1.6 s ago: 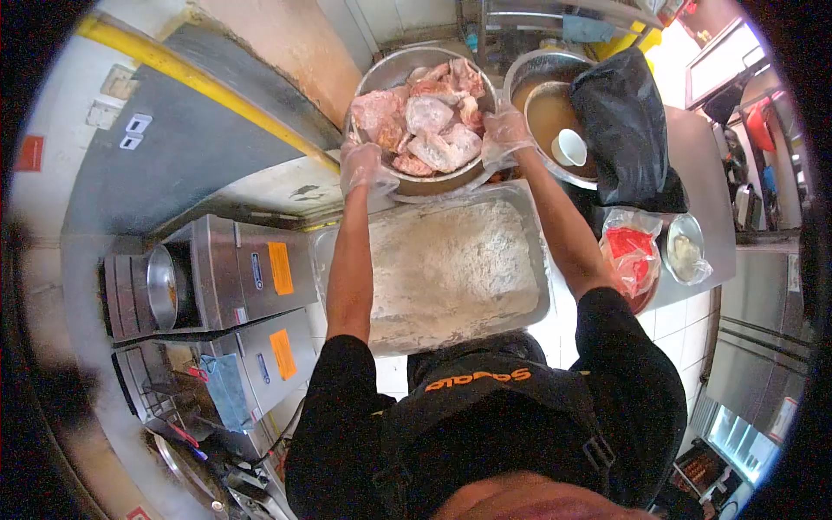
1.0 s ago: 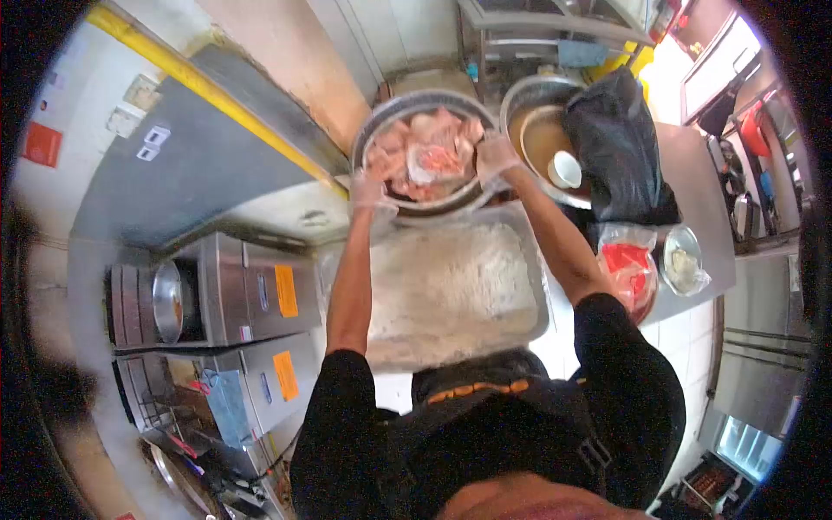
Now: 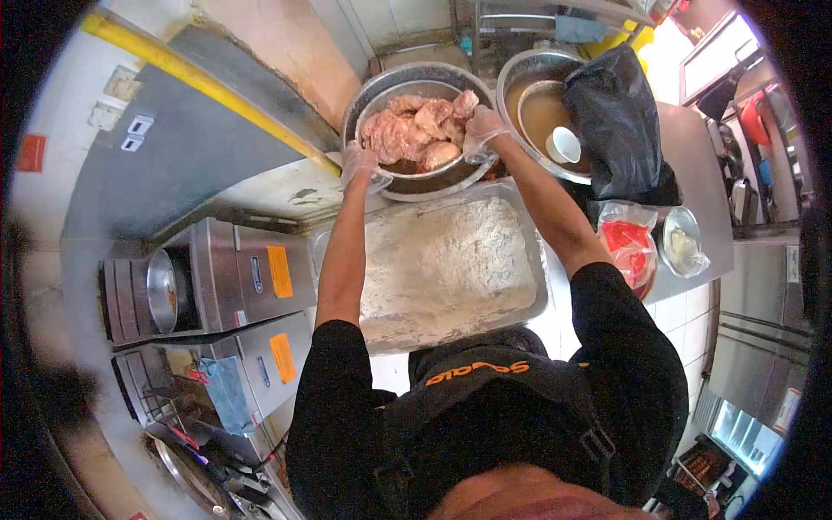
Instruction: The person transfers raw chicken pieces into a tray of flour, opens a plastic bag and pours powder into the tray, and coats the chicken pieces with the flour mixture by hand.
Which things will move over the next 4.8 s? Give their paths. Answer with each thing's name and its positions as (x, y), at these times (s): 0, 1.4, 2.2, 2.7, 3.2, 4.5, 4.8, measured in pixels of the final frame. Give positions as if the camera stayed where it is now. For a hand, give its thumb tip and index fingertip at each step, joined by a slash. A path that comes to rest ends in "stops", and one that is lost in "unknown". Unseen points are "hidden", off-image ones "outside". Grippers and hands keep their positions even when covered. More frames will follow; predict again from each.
perforated metal colander: (416, 127) (417, 127) (412, 214) (425, 256) (430, 278) (526, 287) hidden
raw chicken pieces: (416, 130) (417, 132) (416, 223) (432, 295) hidden (448, 304) (448, 304)
left hand: (370, 146)/(359, 147) (363, 139)/(354, 134) (362, 253)/(356, 244) (369, 286)/(360, 275) (352, 284)/(335, 270) (432, 383)/(439, 395) (494, 419)/(497, 429)
right hand: (470, 122)/(477, 116) (478, 116)/(480, 102) (482, 209)/(489, 203) (494, 246)/(494, 236) (506, 232)/(501, 223) (556, 344)/(551, 332) (594, 385)/(593, 380)

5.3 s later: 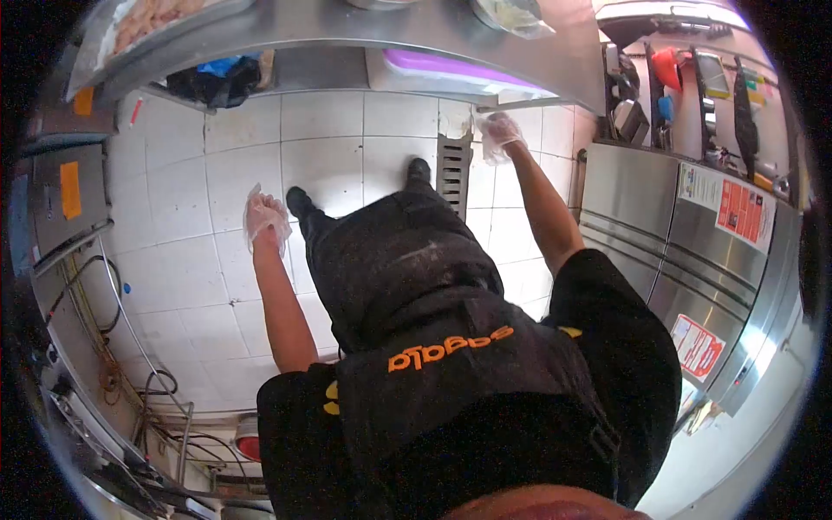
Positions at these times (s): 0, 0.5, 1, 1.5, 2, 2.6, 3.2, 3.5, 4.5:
purple storage box lid: (455, 69) (452, 69) (486, 72) stops
left hand: (256, 191)/(261, 203) (467, 145)/(463, 138) (485, 133)/(484, 130) (509, 100)/(504, 91) (515, 92)/(508, 79) (514, 79)/(504, 71) (516, 89)/(515, 85) (518, 90)/(515, 85) (522, 93)/(526, 89)
right hand: (484, 127)/(489, 122) (504, 84)/(509, 70) (509, 82)/(510, 67) (511, 79)/(512, 65) (515, 78)/(517, 64) (518, 78)/(521, 65) (527, 108)/(530, 97) (529, 106)/(533, 95) (538, 103)/(543, 94)

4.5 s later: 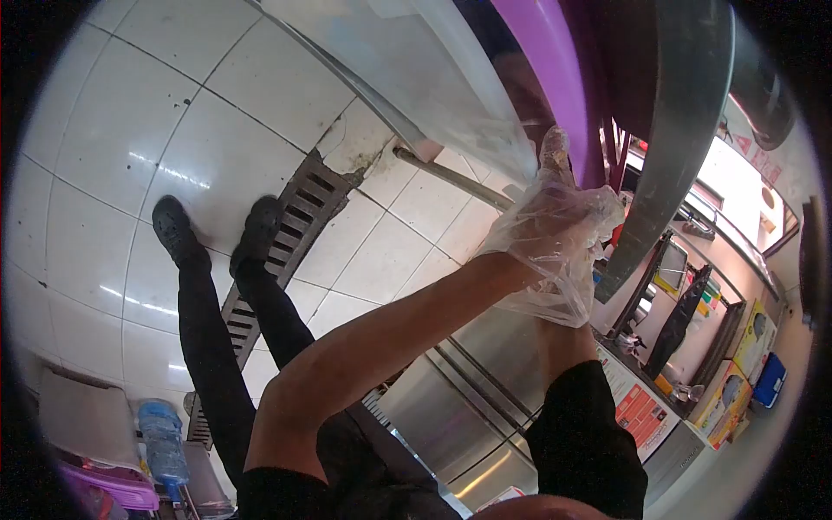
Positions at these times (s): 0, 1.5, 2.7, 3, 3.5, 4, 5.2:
purple storage box lid: (556, 75) (598, 122) hidden hidden hidden hidden hidden
left hand: (606, 223)/(605, 213) (638, 223)/(637, 210) outside unknown
right hand: (567, 245)/(588, 233) (555, 255)/(565, 241) (490, 504)/(475, 493) unknown

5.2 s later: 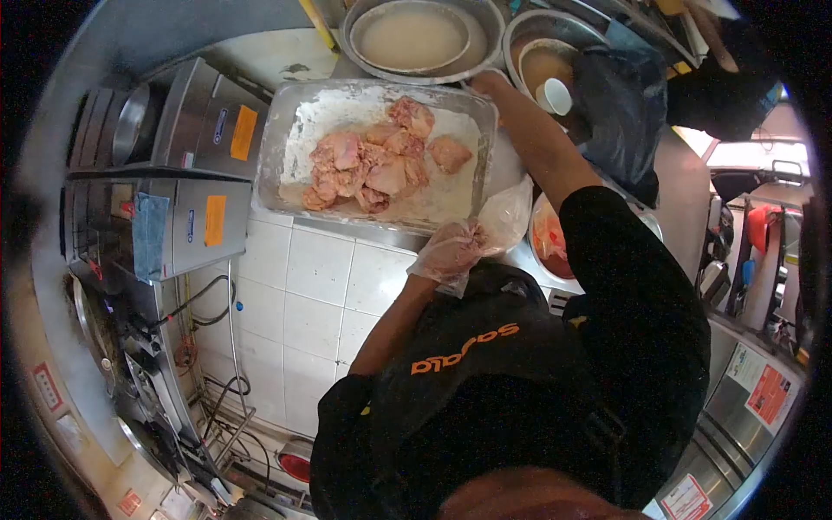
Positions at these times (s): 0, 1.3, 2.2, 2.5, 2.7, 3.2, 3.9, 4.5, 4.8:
clear plastic bag of flour: (502, 218) (512, 231) (534, 230) (536, 236) (543, 240) (526, 236) (503, 251) (401, 211) (365, 203)
dark kitchen knife: (458, 87) (533, 210) (504, 191) (499, 169) (513, 153) (500, 107) (506, 127) stops
left hand: (486, 241)/(481, 238) (488, 235)/(479, 227) (520, 250)/(516, 235) (519, 263)/(518, 244) (532, 266)/(529, 250) (510, 253)/(506, 235) (456, 200)/(457, 177) (323, 163)/(349, 149) (299, 168)/(327, 159)
right hand: (465, 84)/(470, 83) (593, 273)/(586, 266) (565, 251)/(561, 243) (572, 226)/(567, 217) (580, 206)/(577, 195) (553, 164)/(552, 153) (529, 223)/(509, 208) (422, 194)/(407, 201) (385, 187)/(379, 183)

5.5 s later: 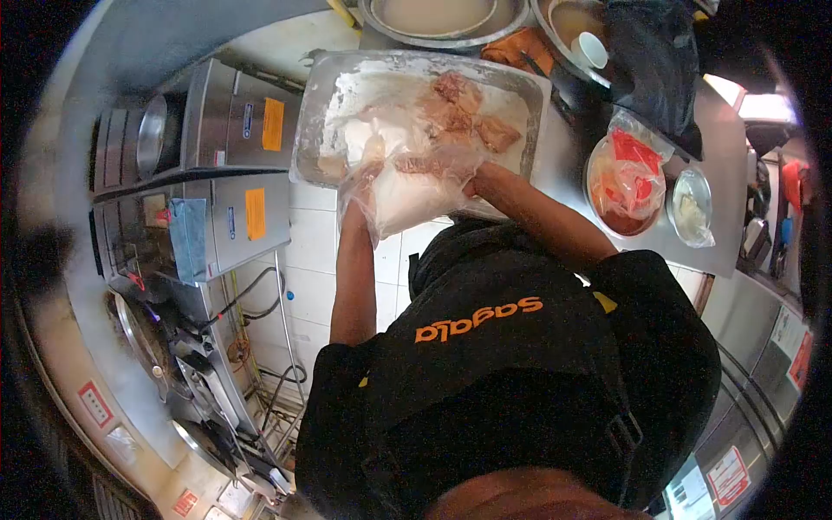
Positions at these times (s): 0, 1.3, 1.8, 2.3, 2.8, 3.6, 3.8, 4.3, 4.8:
clear plastic bag of flour: (403, 175) (410, 167) (412, 168) (420, 166) (424, 164) (414, 176) (414, 174) (407, 173) (397, 159)
left hand: (373, 160)/(387, 159) (371, 151)/(389, 150) (370, 153)/(360, 148) (395, 157)/(378, 143) (398, 162)/(391, 146) (379, 147)/(366, 134) (377, 152)/(361, 138) (371, 164)/(361, 149) (371, 203)/(364, 192)
right hand: (402, 161)/(399, 168) (432, 141)/(431, 130) (438, 125)/(426, 124) (451, 116)/(429, 121) (442, 127)/(430, 136) (449, 128)/(430, 140) (449, 131)/(437, 148) (443, 136)/(437, 145) (446, 157)/(447, 129)

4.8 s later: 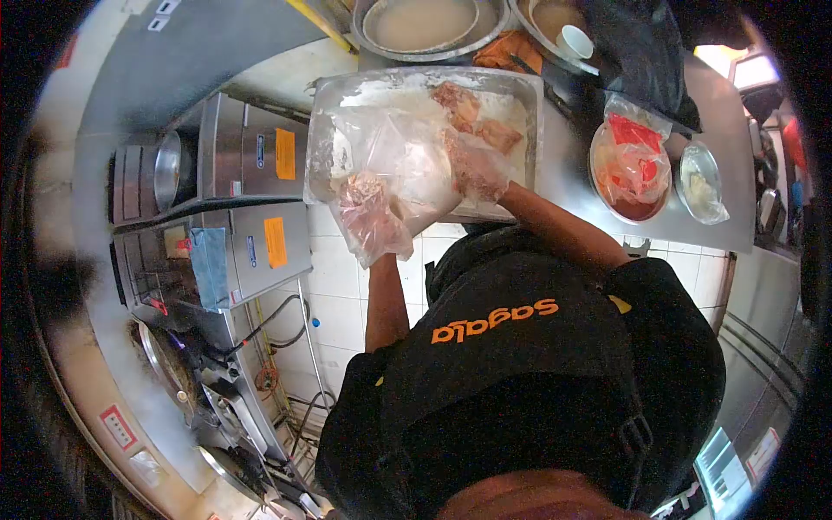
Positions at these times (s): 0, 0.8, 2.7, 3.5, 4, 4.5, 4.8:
clear plastic bag of flour: (403, 169) (387, 120) hidden (556, 195) (568, 189) (561, 271) hidden
left hand: (383, 215)/(376, 206) (377, 176)/(358, 165) (489, 332)/(480, 328) (531, 269)/(527, 263) (505, 327)/(505, 328) (471, 312)/(463, 301) (440, 269)/(429, 259)
right hand: (448, 161)/(446, 134) (434, 92)/(428, 88) (520, 300)/(524, 301) (567, 202)/(570, 198) (580, 192)/(584, 184) (516, 310)/(501, 302) (475, 235)/(462, 215)

